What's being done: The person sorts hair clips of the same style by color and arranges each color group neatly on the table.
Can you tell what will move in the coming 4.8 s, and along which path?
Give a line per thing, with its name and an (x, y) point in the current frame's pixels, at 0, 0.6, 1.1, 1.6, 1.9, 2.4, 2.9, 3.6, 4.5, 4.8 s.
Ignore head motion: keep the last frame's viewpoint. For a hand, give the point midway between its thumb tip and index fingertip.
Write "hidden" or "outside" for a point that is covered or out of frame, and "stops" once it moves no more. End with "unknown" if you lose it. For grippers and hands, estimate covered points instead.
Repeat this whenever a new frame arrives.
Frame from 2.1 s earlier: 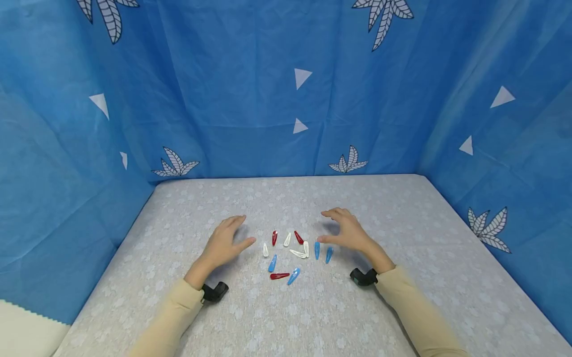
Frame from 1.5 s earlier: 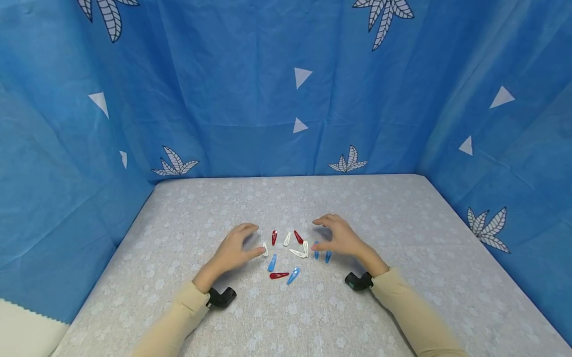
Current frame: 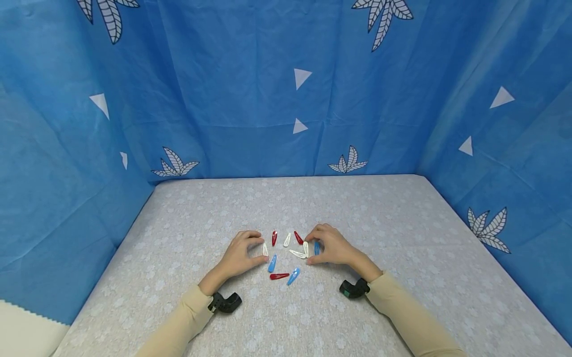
white hair clip: (265, 250) (265, 250) (265, 250) (265, 249) (265, 251) (261, 243) (262, 221) (272, 211) (274, 213) (275, 214)
white hair clip: (306, 249) (306, 249) (306, 249) (306, 249) (307, 246) (311, 232) (306, 211) (290, 204) (283, 213) (283, 213)
left hand: (264, 252) (264, 252) (265, 252) (266, 252) (266, 253) (261, 246) (262, 222) (272, 211) (276, 215) (276, 216)
right hand: (305, 255) (304, 255) (304, 254) (305, 255) (306, 252) (311, 237) (305, 215) (289, 205) (282, 216) (281, 217)

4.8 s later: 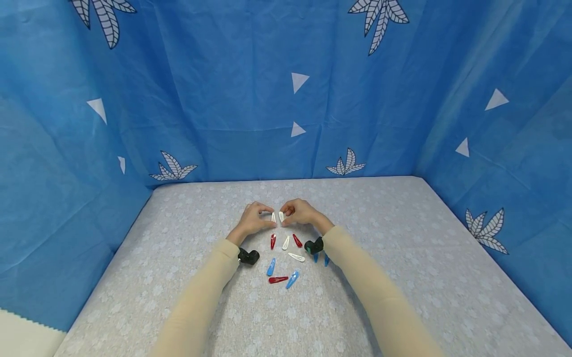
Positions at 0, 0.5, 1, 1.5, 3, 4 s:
right hand: (280, 220) (280, 221) (280, 221) (286, 216) (294, 255) (293, 261)

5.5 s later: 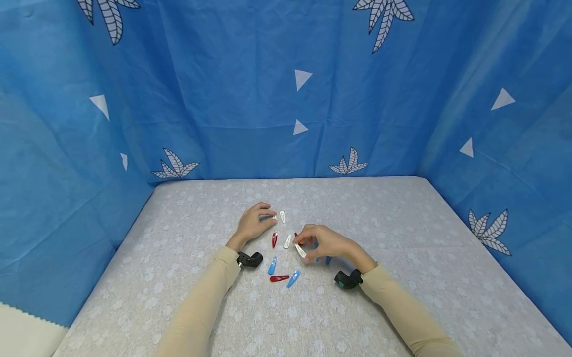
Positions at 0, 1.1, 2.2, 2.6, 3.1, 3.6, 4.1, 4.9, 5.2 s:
white hair clip: (300, 251) (295, 209) (291, 210) (291, 214) stops
right hand: (298, 254) (293, 211) (289, 212) (288, 216) (288, 218) (288, 218) (288, 217) (289, 225) (288, 234)

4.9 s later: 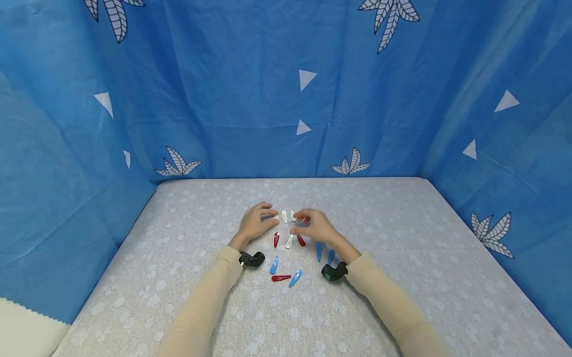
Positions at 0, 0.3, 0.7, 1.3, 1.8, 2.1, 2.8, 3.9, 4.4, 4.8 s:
white hair clip: (290, 242) (290, 242) (290, 242) (290, 242) (290, 242) (290, 241) (290, 241) (297, 225) (303, 209) (302, 206)
right hand: (291, 225) (290, 234) (288, 239) (288, 242) (287, 243) (287, 243) (287, 244) (295, 227) (302, 210) (301, 206)

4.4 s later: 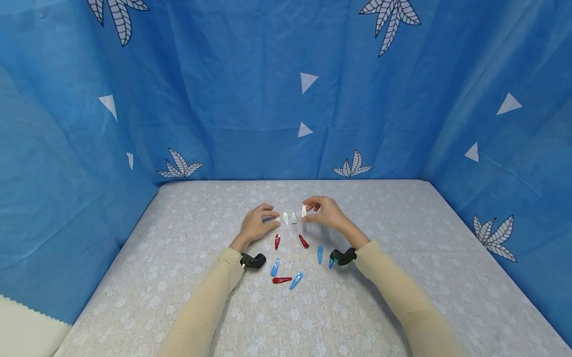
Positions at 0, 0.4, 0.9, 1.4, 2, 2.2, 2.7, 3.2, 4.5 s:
right hand: (303, 212) (302, 208) (301, 211) (300, 215) (298, 217) (298, 218) (299, 219) (300, 218) (304, 239)

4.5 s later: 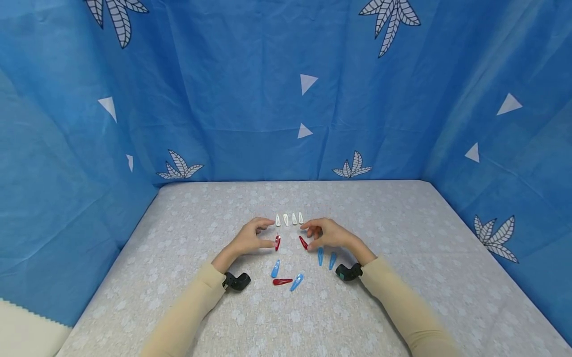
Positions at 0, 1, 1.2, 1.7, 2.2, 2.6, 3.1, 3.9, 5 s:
red hair clip: (304, 243) (304, 242) (304, 242) (303, 243) (302, 243) (301, 244) (300, 242) (301, 239) (288, 236)
left hand: (274, 235) (279, 245) stops
right hand: (304, 241) (302, 246) (302, 246) (302, 247) (300, 247) (299, 246) (298, 247) (298, 244) (286, 240)

